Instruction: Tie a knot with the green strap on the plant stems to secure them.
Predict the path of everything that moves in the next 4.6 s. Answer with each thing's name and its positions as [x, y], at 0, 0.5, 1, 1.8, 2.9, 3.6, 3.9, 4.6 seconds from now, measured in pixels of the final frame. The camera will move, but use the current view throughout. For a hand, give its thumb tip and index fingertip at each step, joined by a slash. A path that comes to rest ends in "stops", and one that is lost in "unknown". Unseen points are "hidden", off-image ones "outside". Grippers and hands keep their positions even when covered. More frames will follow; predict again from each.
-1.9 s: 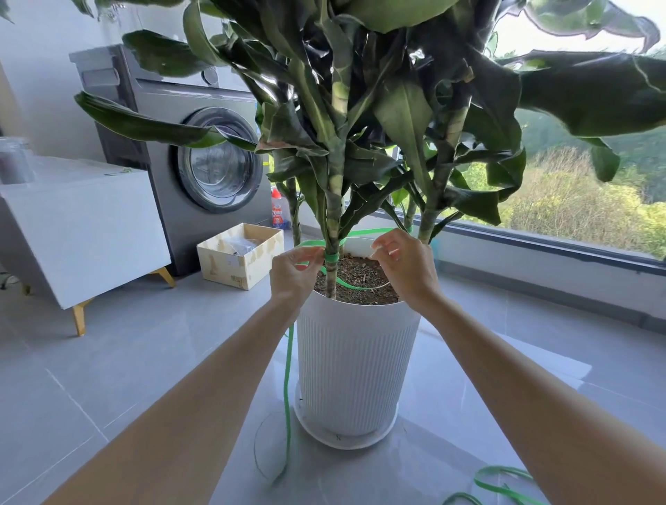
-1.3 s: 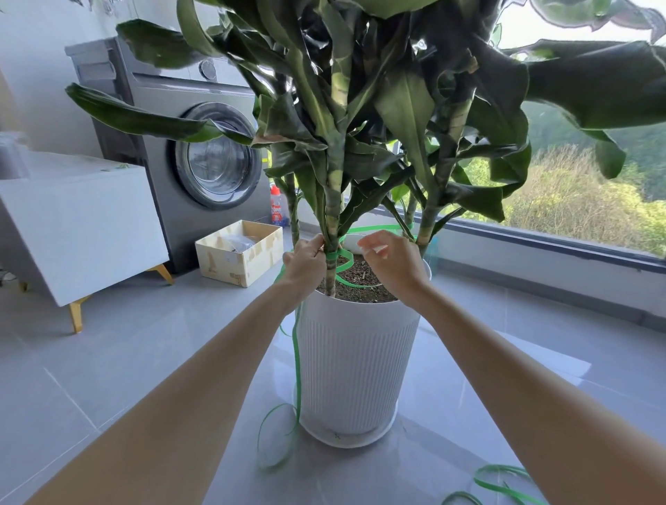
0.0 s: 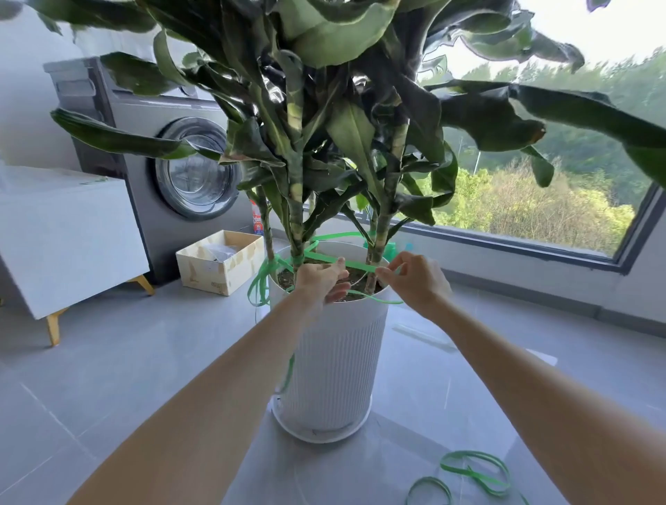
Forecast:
green plastic strap: [331, 260] [334, 251] [332, 253] [328, 250] [334, 251] [346, 285] [355, 289] [358, 269]
left hand: [344, 261]/[344, 268] [353, 251]/[350, 254] [349, 253]/[345, 254] [356, 253]/[351, 253] [340, 285]/[345, 278] [316, 270]/[327, 269] [345, 264]/[346, 270] [352, 269]/[358, 278]
right hand: [377, 266]/[387, 273] [398, 248]/[390, 252] [394, 242]/[360, 247] [376, 247]/[378, 253] [393, 245]/[396, 264] [393, 323]/[401, 356] [402, 382]/[400, 407] [418, 391]/[421, 407]

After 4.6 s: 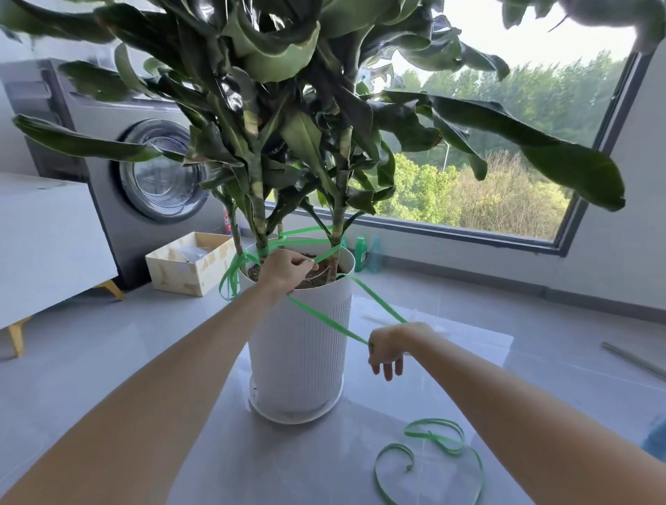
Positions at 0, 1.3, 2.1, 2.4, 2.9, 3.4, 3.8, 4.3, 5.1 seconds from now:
green plastic strap: [317, 257] [294, 254] [289, 250] stops
left hand: [312, 258]/[318, 266] [260, 253]/[266, 262] [257, 252]/[257, 259] [256, 251]/[255, 259] [250, 251]/[249, 252] [248, 249]/[249, 249] [252, 250]/[252, 247] [257, 246]/[255, 242] [258, 248]/[268, 245]
right hand: [373, 360]/[376, 374] [340, 326]/[336, 327] [325, 270]/[335, 239] [322, 269]/[331, 238] [326, 269]/[330, 238] [327, 270]/[331, 238] stops

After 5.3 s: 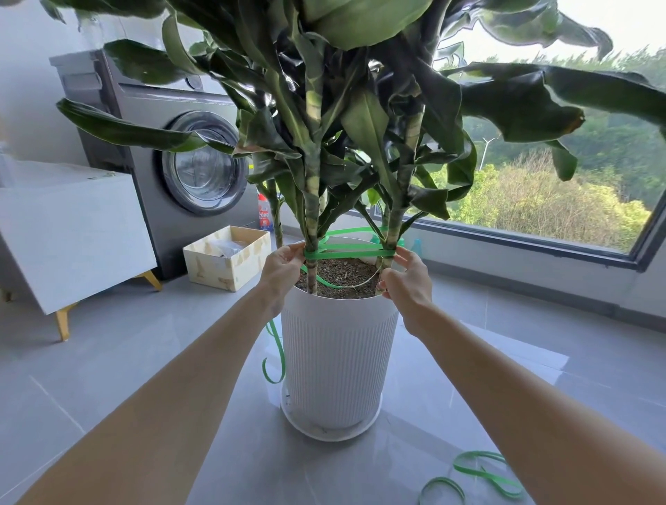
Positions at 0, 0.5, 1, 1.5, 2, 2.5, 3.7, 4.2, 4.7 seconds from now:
green plastic strap: [341, 253] [342, 253] [341, 253] [339, 253] [339, 253] [342, 254] [342, 254] [333, 254] [321, 255]
left hand: [304, 250]/[312, 246] [305, 249]/[312, 247] [305, 248]/[300, 235] [295, 255]/[277, 259] [302, 250]/[283, 257] [309, 243]/[294, 242] [307, 241]/[321, 249] [303, 240]/[309, 241] [304, 238]/[307, 240]
right hand: [388, 277]/[395, 245] [391, 275]/[396, 246] [391, 277]/[397, 247] [393, 276]/[396, 247] [392, 277]/[394, 250] [394, 274]/[396, 251] [392, 268]/[398, 254] [362, 237]/[345, 230] [348, 257]/[333, 244]

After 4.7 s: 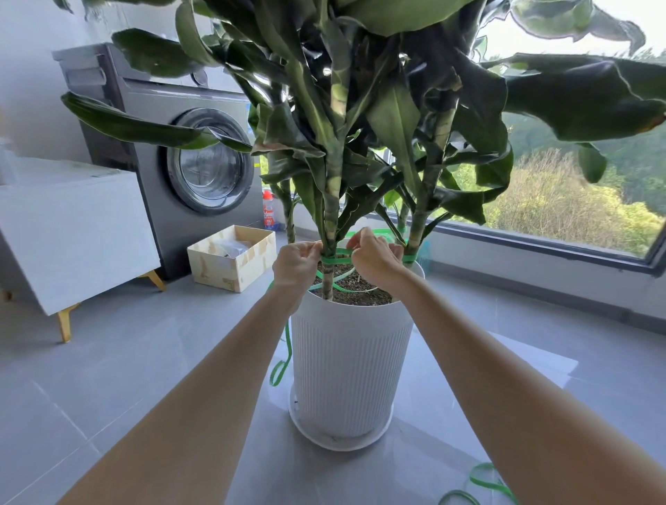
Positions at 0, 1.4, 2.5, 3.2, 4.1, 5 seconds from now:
green plastic strap: [337, 259] [361, 256] [361, 256] [362, 258] [370, 256] [368, 257]
left hand: [320, 241]/[322, 243] [316, 244]/[323, 246] [309, 222]/[350, 233] [323, 235]/[343, 244] [323, 257]/[338, 251] [327, 259]/[330, 249]
right hand: [366, 261]/[350, 247] [419, 238]/[422, 231] [435, 230]/[379, 241] [442, 242]/[446, 225] [432, 279]/[425, 282] [422, 246]/[412, 249]

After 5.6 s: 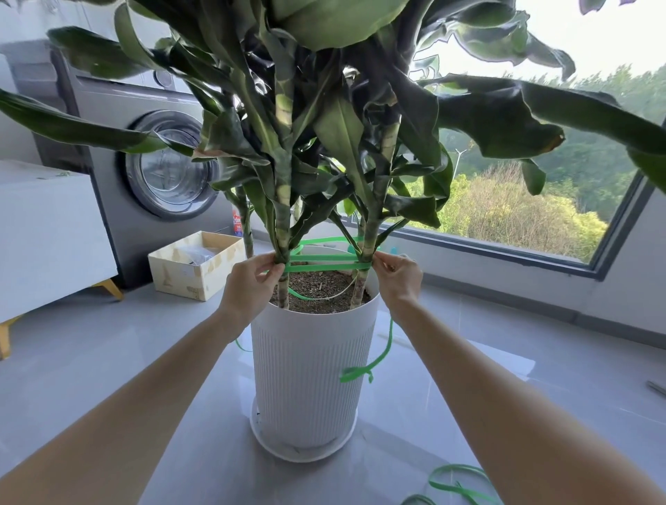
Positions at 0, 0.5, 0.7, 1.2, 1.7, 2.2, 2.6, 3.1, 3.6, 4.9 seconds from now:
green plastic strap: [326, 266] [326, 266] [326, 266] [325, 266] [327, 266] [322, 267] [313, 267] [314, 268] [317, 267] [304, 268]
left hand: [281, 266]/[283, 256] [282, 268]/[283, 255] [281, 267]/[284, 256] [280, 268]/[280, 258] [334, 296]/[330, 286] [316, 302]/[312, 311] [304, 302]/[305, 305] [300, 295]/[301, 299] [293, 265]/[290, 269] [282, 269]/[275, 266]
right hand: [374, 255]/[377, 249] [371, 258]/[379, 253] [373, 258]/[378, 254] [376, 259]/[368, 276] [386, 288]/[368, 263] [363, 248]/[352, 249] [348, 257]/[340, 250] [349, 260]/[341, 256] [349, 251]/[338, 248] [323, 267]/[322, 260]

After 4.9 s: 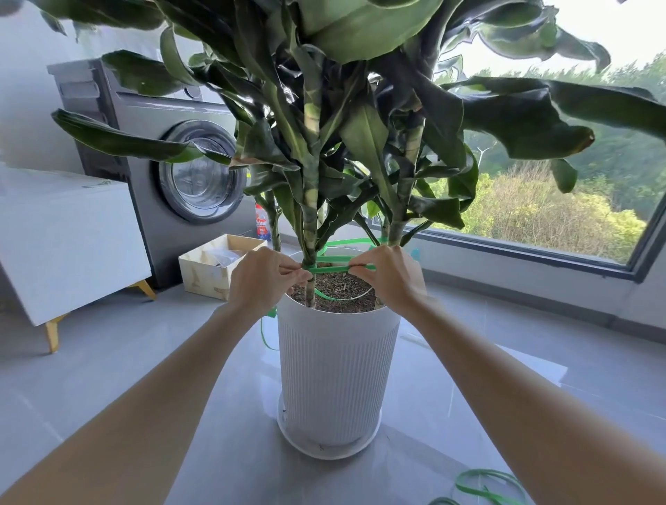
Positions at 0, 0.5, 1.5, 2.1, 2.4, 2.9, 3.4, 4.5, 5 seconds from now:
green plastic strap: [331, 269] [317, 268] [332, 268] [335, 268] [336, 268] [337, 268] [344, 266] stops
left hand: [311, 269]/[304, 267] [308, 262]/[303, 259] [296, 260]/[277, 248] [302, 264]/[304, 254] [300, 265]/[311, 256] [297, 262]/[318, 259] [298, 256]/[322, 258] [297, 259]/[319, 257] [297, 263]/[315, 256]
right hand: [350, 268]/[348, 261] [324, 263]/[323, 261] [366, 287]/[352, 258] [366, 286]/[353, 259] [366, 286]/[352, 260] [377, 280]/[358, 261] [386, 276]/[388, 273] [411, 259]/[408, 257] [413, 259]/[410, 259]

